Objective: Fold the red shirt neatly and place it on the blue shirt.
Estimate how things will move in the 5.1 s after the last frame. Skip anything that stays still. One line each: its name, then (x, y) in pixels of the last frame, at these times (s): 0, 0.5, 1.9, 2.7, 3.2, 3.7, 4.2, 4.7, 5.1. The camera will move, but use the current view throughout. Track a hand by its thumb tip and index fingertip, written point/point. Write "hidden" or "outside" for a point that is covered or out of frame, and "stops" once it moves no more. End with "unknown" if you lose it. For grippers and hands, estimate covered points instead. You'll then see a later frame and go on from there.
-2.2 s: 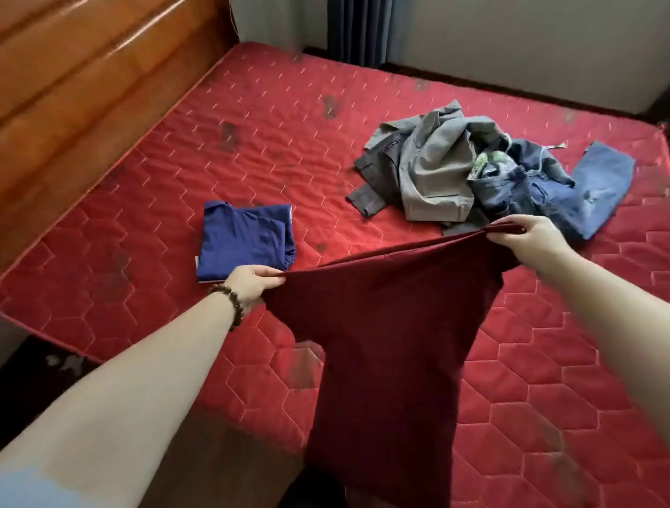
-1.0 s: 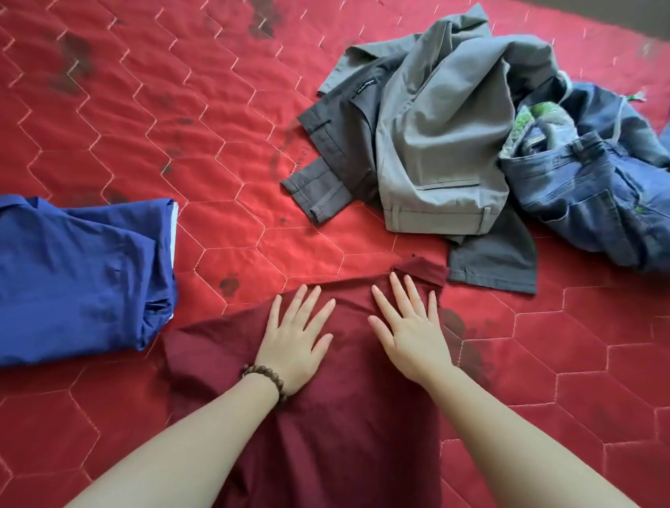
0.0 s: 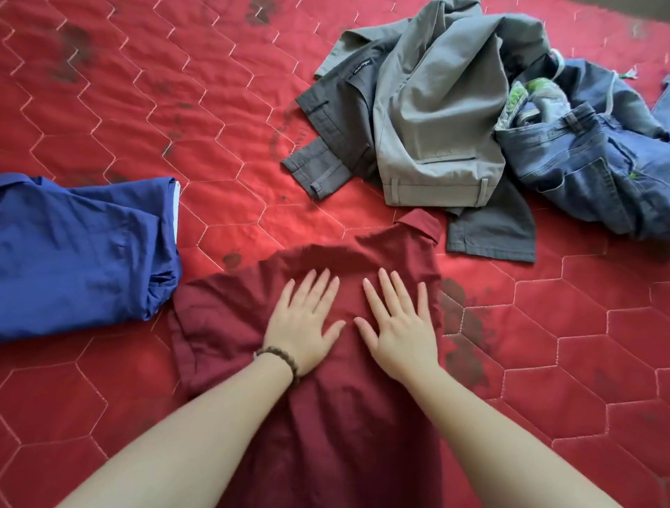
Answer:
dark red shirt: (340, 382) (340, 382) (340, 382) (340, 382) (345, 405) (365, 435) (358, 422) (358, 416) (355, 415)
left hand: (340, 320)/(329, 281) (319, 401)/(313, 357) outside (201, 379)/(154, 373) (219, 375)/(201, 378) (271, 449)/(291, 390) (258, 415)/(271, 362) (248, 410)/(278, 375) (278, 434)/(283, 371)
right hand: (361, 317)/(370, 281) (352, 405)/(363, 365) outside (241, 359)/(232, 317) (237, 315)/(225, 291) (360, 346)/(336, 336) (320, 315)/(330, 305) (301, 290)/(304, 255) (301, 315)/(323, 294)

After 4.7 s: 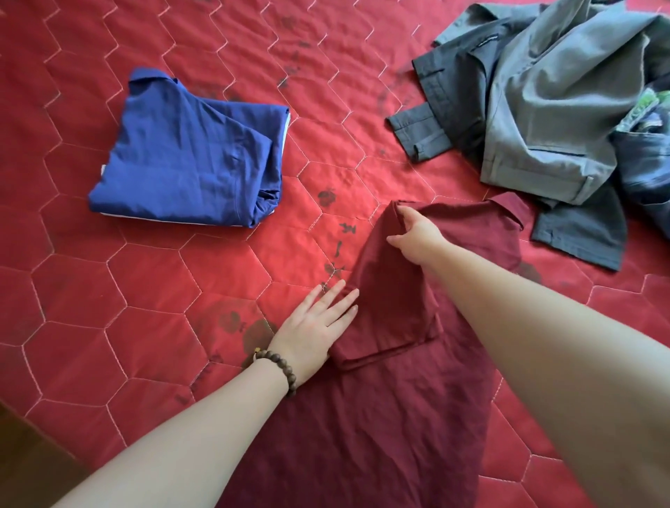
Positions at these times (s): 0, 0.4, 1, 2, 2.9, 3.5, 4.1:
dark red shirt: (398, 372) (396, 371) (382, 376) (382, 376) (371, 401) (390, 350) (397, 356)
left hand: (323, 329)/(350, 308) (339, 359)/(355, 306) (367, 335)/(368, 292) (224, 491)/(235, 434) outside (287, 406)/(287, 402) (293, 376)/(304, 376)
right hand: (385, 239)/(393, 209) (382, 260)/(404, 248) (379, 306)/(390, 271) outside outside (439, 484)/(434, 495) (480, 469)/(479, 459)

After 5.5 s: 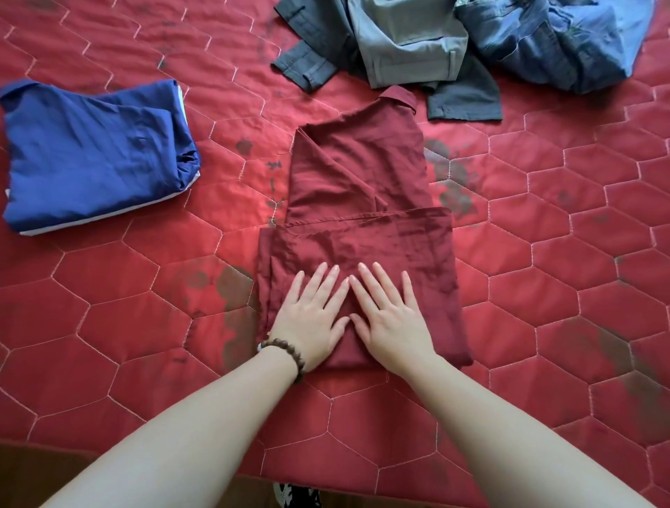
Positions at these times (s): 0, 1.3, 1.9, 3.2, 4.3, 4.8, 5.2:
dark red shirt: (358, 241) (360, 209) (354, 167) (352, 148) (334, 160) (294, 167) (290, 159)
left hand: (345, 319)/(342, 284) (281, 262)/(289, 269) (297, 163)/(291, 167) (347, 170)/(332, 155) (320, 210)/(329, 214) (283, 257)/(288, 225) (283, 228)/(294, 233)
right hand: (354, 316)/(355, 281) (455, 277)/(434, 267) (411, 158)/(412, 159) (373, 155)/(372, 129) (372, 162)/(372, 148) (370, 249)/(347, 214) (366, 212)/(345, 202)

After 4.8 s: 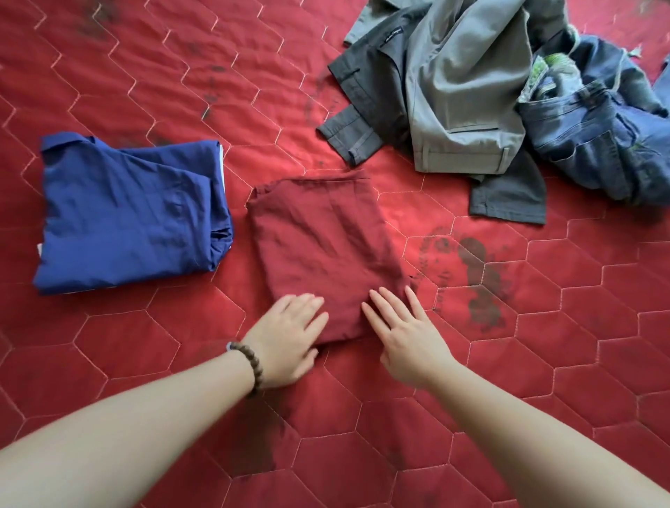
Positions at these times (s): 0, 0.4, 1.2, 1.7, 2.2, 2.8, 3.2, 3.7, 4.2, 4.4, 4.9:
dark red shirt: (327, 257) (325, 250) (352, 326) (353, 334) (341, 315) (346, 322) (351, 317) (351, 317) (353, 324) (356, 330) (243, 241)
left hand: (304, 355)/(313, 316) (308, 326)/(317, 322) (265, 250)/(282, 238) (304, 267)/(286, 242) (279, 311)/(262, 324) (275, 333)/(258, 353) (321, 311)/(326, 281) (304, 300)/(296, 263) (295, 330)/(297, 278) (295, 331)/(296, 288) (158, 257)/(157, 201)
right hand: (391, 354)/(372, 309) (392, 314)/(372, 294) (395, 198)/(399, 194) (378, 261)/(402, 255) (321, 245)/(329, 215) (386, 325)/(398, 296) (328, 328)/(333, 295) (385, 319)/(403, 287) (401, 337)/(421, 290) (405, 342)/(402, 307) (318, 243)/(311, 191)

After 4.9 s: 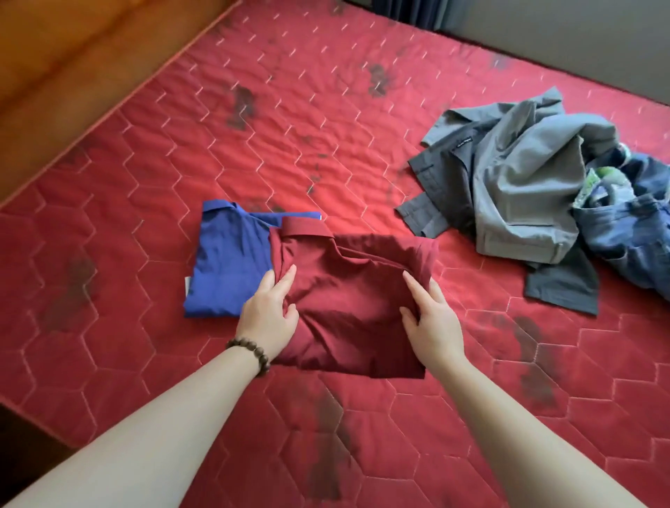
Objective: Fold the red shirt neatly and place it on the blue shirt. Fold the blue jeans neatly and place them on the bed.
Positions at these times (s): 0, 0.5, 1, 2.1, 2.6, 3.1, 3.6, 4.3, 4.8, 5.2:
dark red shirt: (351, 302) (257, 261) (263, 263) (269, 262) stops
left hand: (290, 305)/(294, 264) (214, 273)/(207, 243) (208, 272)/(200, 243) (247, 268)/(249, 246) (251, 242)/(244, 214) (237, 251)/(239, 233) (245, 291)/(246, 265) (250, 245)/(252, 206) outside/(523, 360) unknown
right hand: (405, 310)/(404, 270) (296, 267)/(304, 240) (306, 273)/(318, 256) (276, 266)/(289, 247) (255, 247)/(259, 230) (278, 258)/(286, 236) (278, 278)/(289, 257) (305, 258)/(332, 239) outside unknown

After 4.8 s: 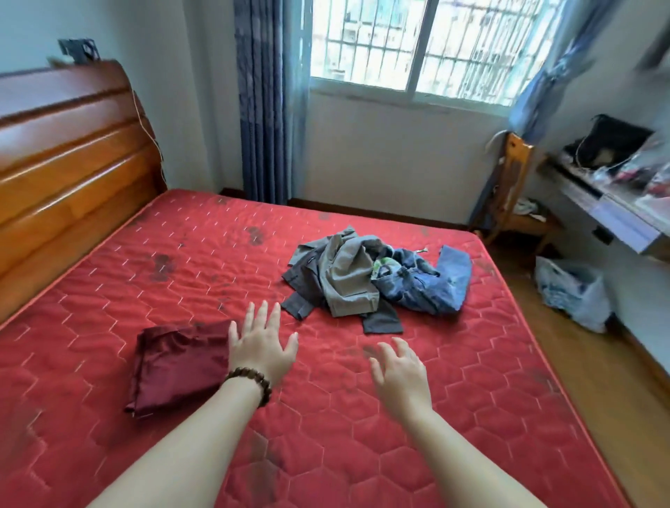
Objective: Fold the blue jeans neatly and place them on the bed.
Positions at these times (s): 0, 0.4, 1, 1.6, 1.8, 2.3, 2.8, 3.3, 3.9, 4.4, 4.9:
blue jeans: (421, 281) (421, 281) (421, 281) (421, 281) (421, 281) (421, 281) (421, 281) (421, 281) (432, 311) (457, 283) (437, 265)
light gray trousers: (348, 272) (348, 272) (348, 272) (348, 272) (348, 272) (347, 274) (352, 307) (361, 308) stops
dark gray trousers: (304, 283) (304, 283) (304, 283) (304, 283) (304, 283) (309, 282) (311, 323) (324, 325) stops
left hand: (295, 328)/(276, 298) (367, 333)/(342, 293) (372, 292)/(355, 267) (352, 311)/(338, 293) (359, 310)/(347, 288) (349, 311)/(352, 296) (358, 361)/(358, 345) (394, 347)/(384, 321) (416, 323)/(410, 328) (505, 205)/(492, 217) (598, 103)/(578, 115)
right hand: (372, 356)/(378, 341) (464, 377)/(461, 361) (433, 315)/(432, 305) (376, 320)/(378, 300) (367, 317)/(368, 292) (368, 307)/(362, 294) (382, 359)/(371, 350) (390, 344)/(386, 320) (425, 329)/(435, 329) (524, 222)/(526, 217) (591, 88)/(594, 60)

